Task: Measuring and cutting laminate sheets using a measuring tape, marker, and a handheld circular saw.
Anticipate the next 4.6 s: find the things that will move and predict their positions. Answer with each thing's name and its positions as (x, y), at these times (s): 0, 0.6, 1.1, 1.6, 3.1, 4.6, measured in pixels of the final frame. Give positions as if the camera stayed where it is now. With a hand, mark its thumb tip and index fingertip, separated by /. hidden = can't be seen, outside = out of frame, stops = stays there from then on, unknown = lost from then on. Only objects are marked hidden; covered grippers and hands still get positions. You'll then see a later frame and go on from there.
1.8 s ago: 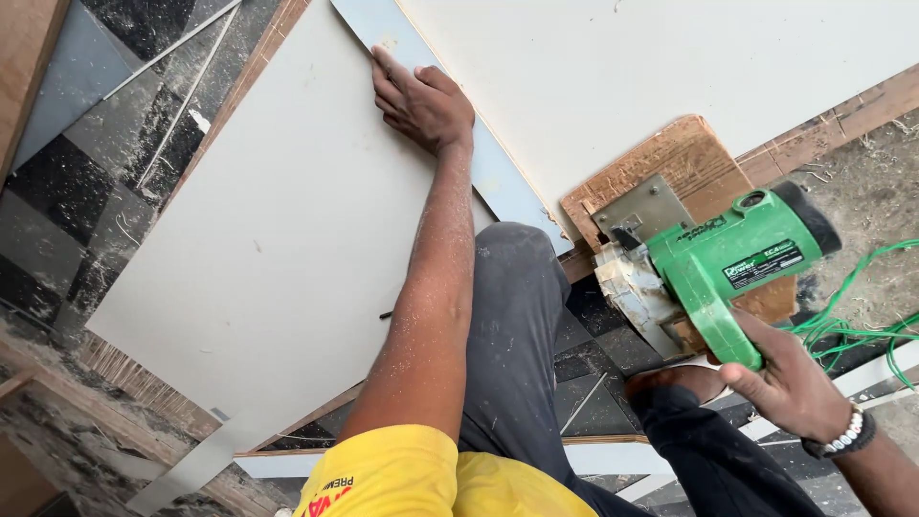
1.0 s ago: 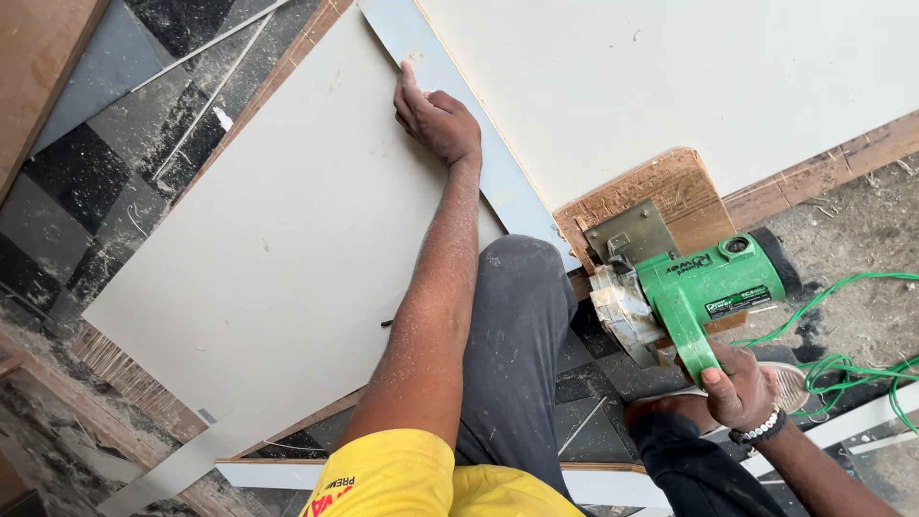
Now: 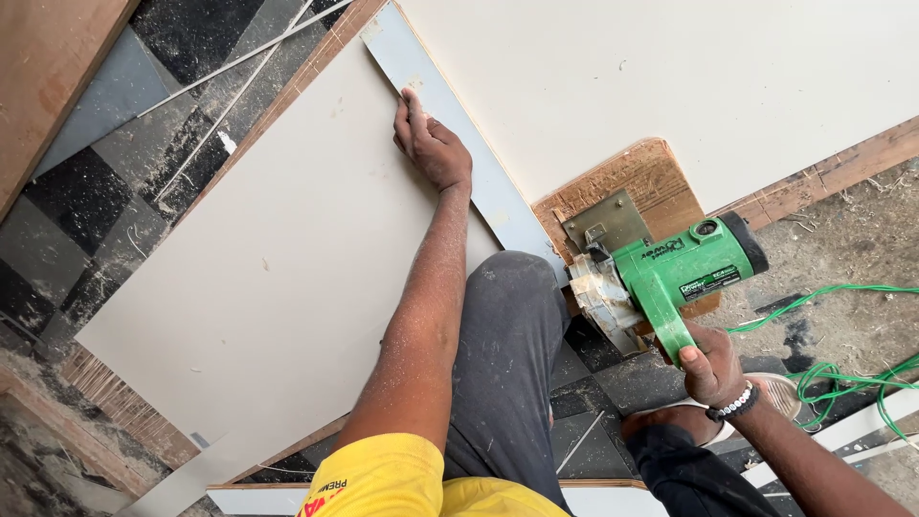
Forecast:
green circular saw: (663, 270) (646, 246) (608, 188) (554, 112) outside outside
pale blue wooden straightedge: (462, 144) (458, 136) (451, 134) (448, 129) (405, 93) (474, 213)
left hand: (426, 120)/(407, 90) (422, 120)/(405, 93) (419, 118)/(402, 92) (420, 120)/(398, 88) (422, 116)/(395, 82) (485, 194)/(423, 166)
right hand: (686, 347)/(666, 347) (667, 314)/(643, 311) (633, 258)/(618, 269) (591, 189)/(578, 217) outside (910, 428)/(884, 401)

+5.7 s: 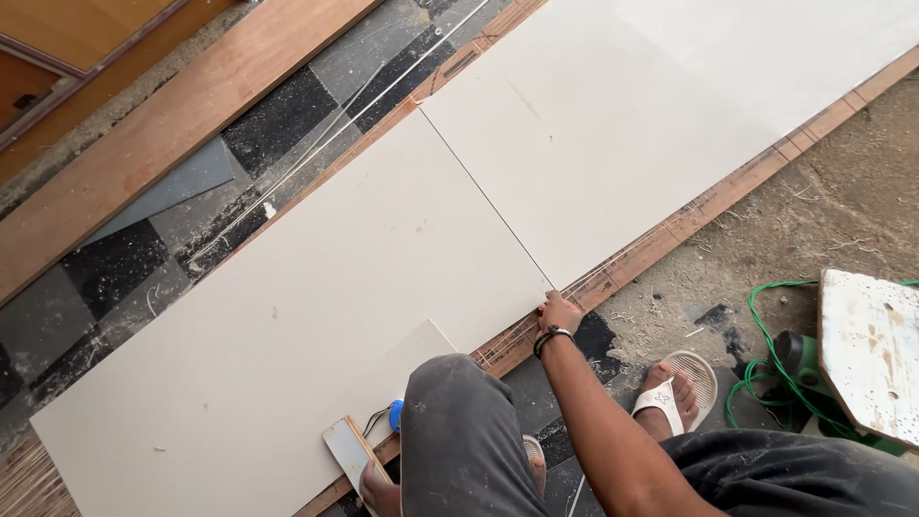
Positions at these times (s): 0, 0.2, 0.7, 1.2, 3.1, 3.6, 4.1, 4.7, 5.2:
pale blue wooden straightedge: (375, 421) (355, 463) stops
off-white laminate sheet with corner sticker: (280, 323) (286, 326) (263, 357) (257, 343) (232, 372) (173, 403) (198, 389) (202, 364) (211, 391)
plain off-white laminate sheet: (646, 101) (646, 101) (646, 101) (646, 101) (527, 219) (542, 179) (566, 174) (608, 188) (554, 151)
long flexible laminate strip: (402, 366) (402, 366) (402, 366) (402, 366) (402, 366) outside (378, 388) (395, 366) (280, 465)
right hand: (548, 290)/(548, 298) (546, 287)/(546, 293) (502, 330)/(511, 337) (582, 275)/(582, 278) (625, 227)/(618, 231) (612, 260)/(618, 279) (512, 345)/(528, 367) (614, 343)/(607, 352) (589, 247)/(585, 256)

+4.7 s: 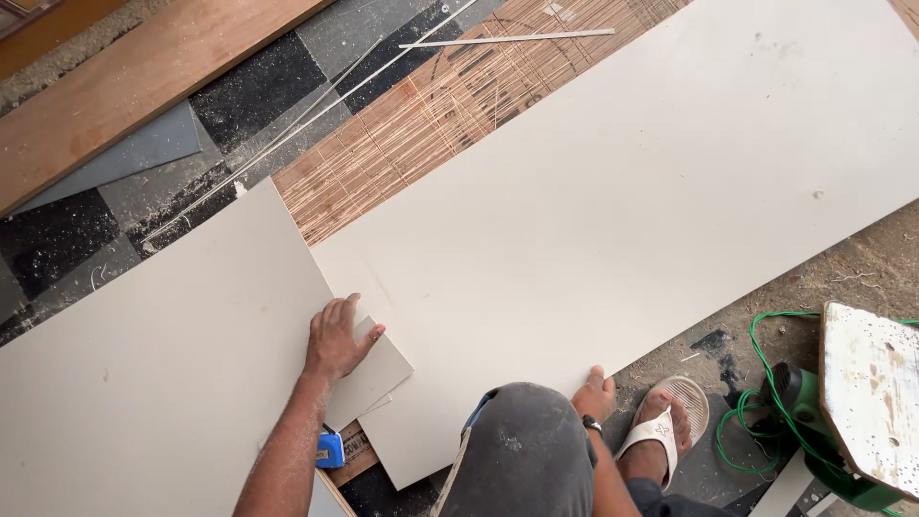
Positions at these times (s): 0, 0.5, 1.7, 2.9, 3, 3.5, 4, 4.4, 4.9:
off-white laminate sheet with corner sticker: (144, 366) (152, 399) (152, 399) (152, 399) (152, 399) (152, 399) (157, 393) (165, 391) (158, 407)
plain off-white laminate sheet: (617, 208) (569, 166) (459, 273) (319, 403) stops
long flexible laminate strip: (366, 381) (223, 491) outside outside outside outside stops
left hand: (384, 330)/(356, 298) (432, 388)/(452, 347) (423, 374)/(361, 320) (454, 500)/(432, 516) outside (427, 468)/(418, 474) (332, 375)/(343, 409) (328, 398)/(344, 397) (271, 429)/(289, 412)
right hand: (601, 366)/(592, 374) (585, 265)/(580, 274) (613, 224)/(607, 224) (416, 400)/(417, 390) (406, 396)/(407, 388) (440, 358)/(439, 355) (404, 344)/(403, 345) (396, 339)/(396, 344) (313, 358)/(319, 355)

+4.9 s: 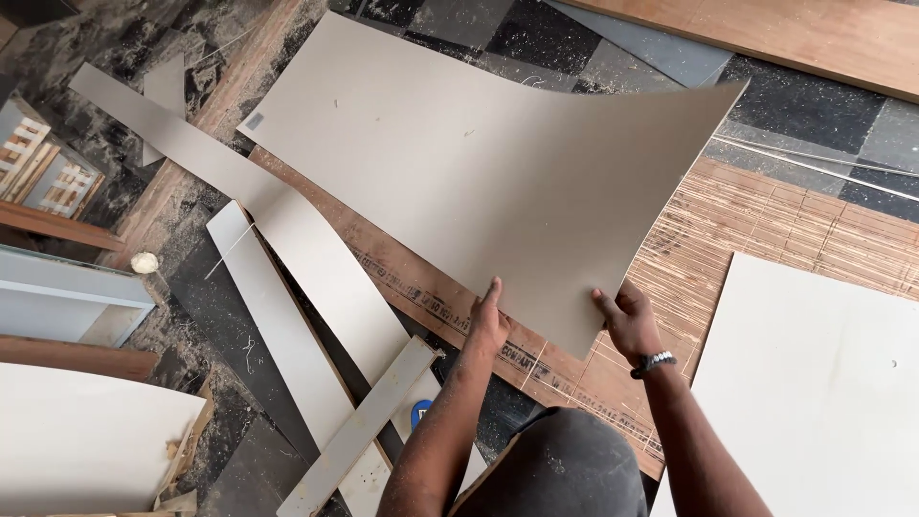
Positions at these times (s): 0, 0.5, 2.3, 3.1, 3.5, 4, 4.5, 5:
off-white laminate sheet with corner sticker: (488, 187) (604, 108) (573, 59) stops
plain off-white laminate sheet: (818, 381) (818, 381) (856, 401) (861, 429) stops
blue and white tape measure: (421, 414) (421, 414) (421, 414) (440, 414) outside hidden hidden hidden
left hand: (498, 277)/(504, 282) (569, 181)/(575, 189) (559, 295)/(543, 268) (463, 423)/(435, 394) outside unknown
right hand: (600, 290)/(595, 291) (723, 211)/(729, 202) outside (889, 399)/(888, 385) outside unknown

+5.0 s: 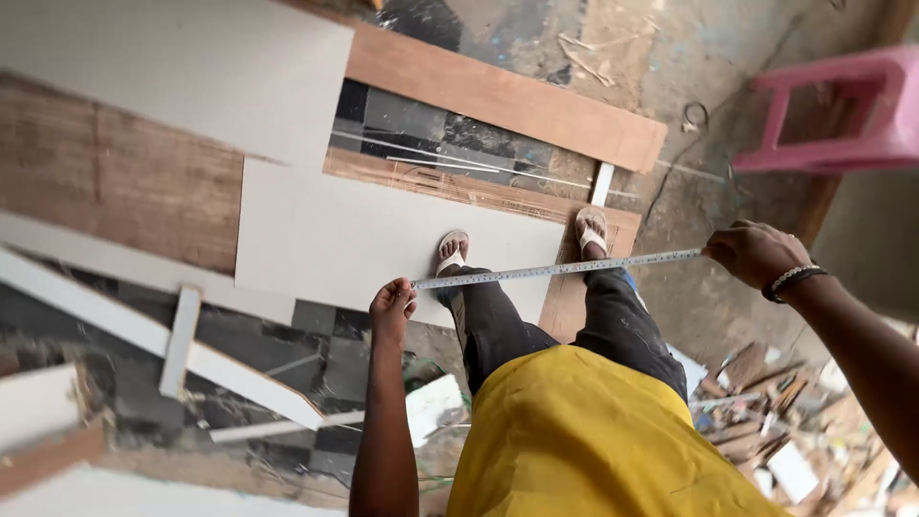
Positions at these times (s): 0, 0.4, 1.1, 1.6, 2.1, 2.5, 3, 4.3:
plain off-white laminate sheet: (388, 241) (388, 241) (388, 241) (485, 251) (465, 252) (468, 260) (475, 269) (504, 283)
blue and white tape measure: (725, 250) (653, 160) (557, 211) (548, 219) (545, 210) (546, 210) (543, 203) (557, 211)
left hand: (408, 285)/(409, 285) (517, 372)/(523, 370) (531, 325)/(521, 342) (532, 328)/(521, 347) (525, 332)/(527, 343) (524, 340)/(521, 346) (529, 344)/(531, 348) (515, 339)/(512, 349)
right hand: (710, 253)/(709, 252) (648, 160)/(649, 155) (560, 212)/(562, 206) (550, 222)/(550, 219) (538, 213)/(542, 207) (535, 215)/(539, 209) (536, 208)/(539, 202) (555, 218)/(556, 212)

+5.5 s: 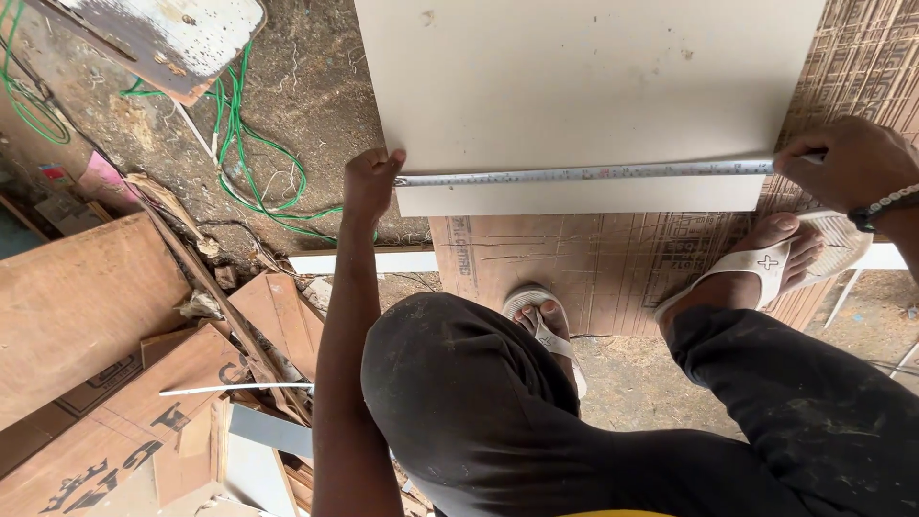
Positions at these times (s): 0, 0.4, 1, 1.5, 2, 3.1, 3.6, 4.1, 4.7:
blue and white tape measure: (814, 158) (829, 158) (814, 170) (808, 184) (809, 189) (809, 189) (809, 189) (809, 189) (786, 190)
red marker pen: hidden hidden hidden hidden hidden (741, 191) (741, 191) (737, 191) (803, 188)
left hand: (403, 153)/(390, 178) (404, 168)/(399, 166) (757, 285)/(771, 196) (779, 278)/(770, 188) (761, 274)/(762, 194) (758, 274)/(760, 216) (758, 279)/(762, 219) (756, 281)/(759, 220) (755, 267)/(757, 203)
right hand: (776, 167)/(796, 166) (789, 160)/(815, 163) (779, 167)/(806, 163) (786, 179)/(803, 162) (763, 198)/(767, 175) (695, 183)/(698, 173) (694, 183)/(697, 173) (691, 184)/(695, 174) (770, 182)/(784, 169)

